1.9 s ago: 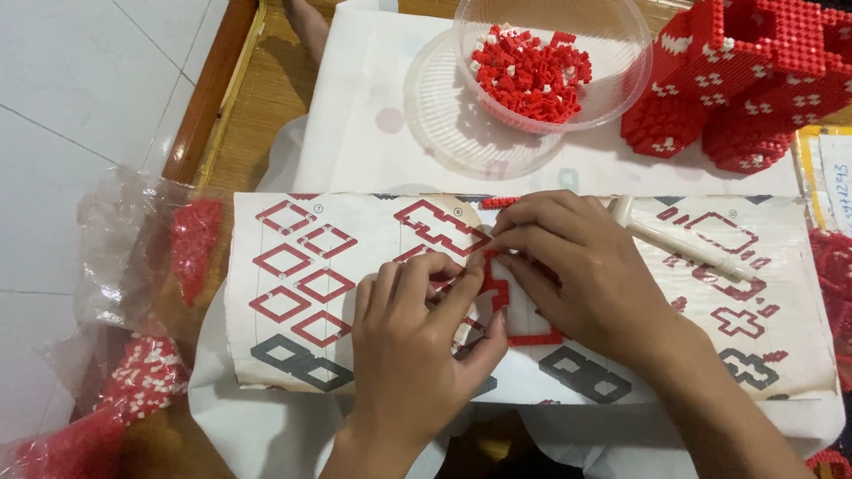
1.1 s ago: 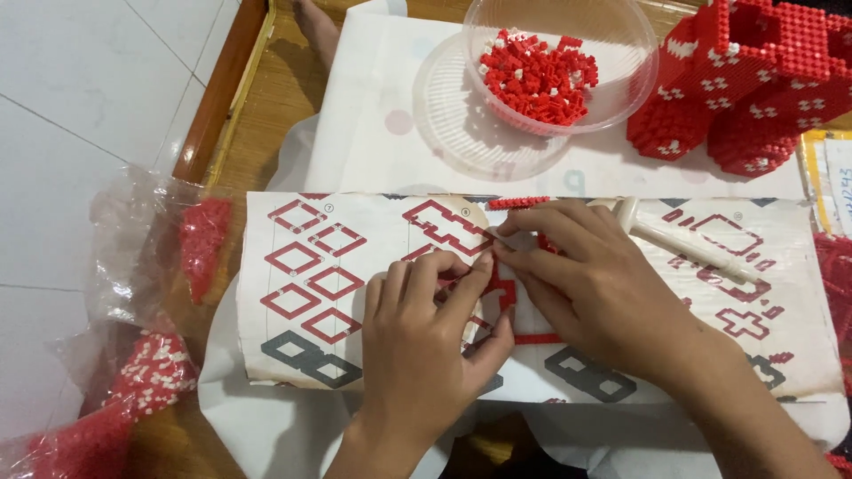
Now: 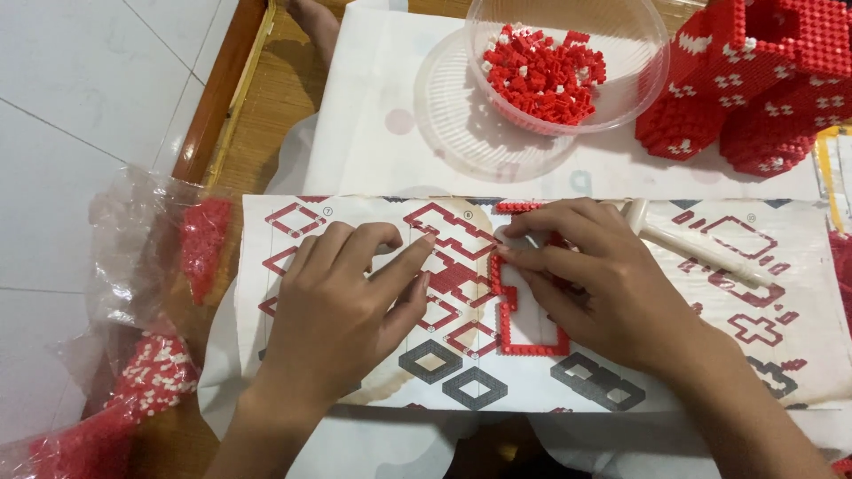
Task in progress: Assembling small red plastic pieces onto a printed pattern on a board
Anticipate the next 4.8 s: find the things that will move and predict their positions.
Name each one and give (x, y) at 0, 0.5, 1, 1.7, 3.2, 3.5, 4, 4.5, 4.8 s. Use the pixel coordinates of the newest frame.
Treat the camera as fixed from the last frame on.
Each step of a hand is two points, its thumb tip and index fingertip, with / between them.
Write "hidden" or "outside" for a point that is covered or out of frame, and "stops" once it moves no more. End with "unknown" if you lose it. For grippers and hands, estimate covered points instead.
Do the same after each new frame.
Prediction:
small red brick: hidden hidden hidden hidden hidden hidden (542, 57) (527, 242) (516, 252)
left hand: (418, 270)/(425, 243) (417, 270)/(426, 238) (410, 260)/(412, 226) (403, 262)/(412, 229) (405, 260)/(408, 228) (402, 262)/(406, 230) (403, 263)/(403, 230) (420, 261)/(421, 231) (503, 300)/(481, 266)
right hand: (519, 270)/(501, 259) (520, 271)/(501, 259) (521, 269)/(502, 259) (521, 270)/(503, 261) (565, 85)/(547, 73) (544, 97)/(533, 94) (561, 62)/(552, 61) (549, 247)/(530, 228) (536, 254)/(517, 242)

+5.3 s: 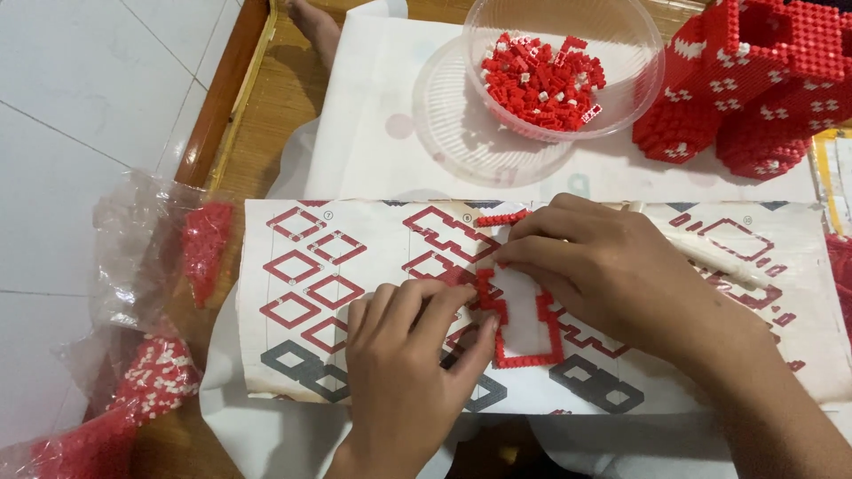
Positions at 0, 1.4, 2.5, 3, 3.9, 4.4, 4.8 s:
red brick frame assembly: (519, 289) (521, 290) (518, 289) (511, 289) (530, 274) (518, 257) (529, 243)
left hand: (488, 312)/(470, 295) (491, 311)/(481, 275) (480, 320)/(476, 300) (484, 320)/(480, 290) (494, 307)/(498, 274) (451, 282)/(454, 244) (449, 263)/(454, 225)
right hand: (522, 261)/(498, 256) (503, 273)/(497, 256) (499, 270)/(496, 266) (519, 296)/(498, 278) (526, 257)/(508, 241) (509, 239)/(495, 226) (584, 90)/(566, 78)

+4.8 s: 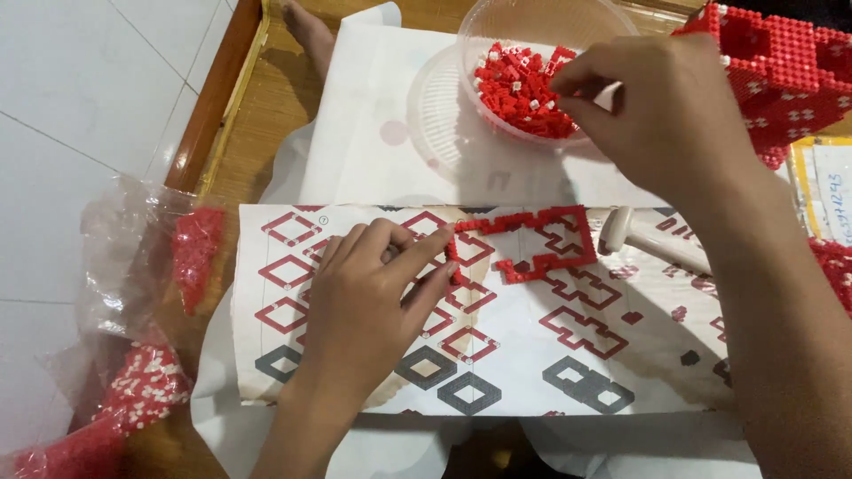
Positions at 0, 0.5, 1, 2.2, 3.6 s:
small red brick: hidden hidden (544, 76) (510, 285) (393, 264)
left hand: (444, 267)/(449, 230) (443, 262)/(448, 227) (443, 261)/(447, 228) (510, 296)/(499, 270) (393, 271)/(396, 261)
right hand: (573, 98)/(556, 87) (558, 84)/(536, 75) (544, 87)/(525, 84) (513, 284)/(515, 278) (528, 298)/(522, 273)

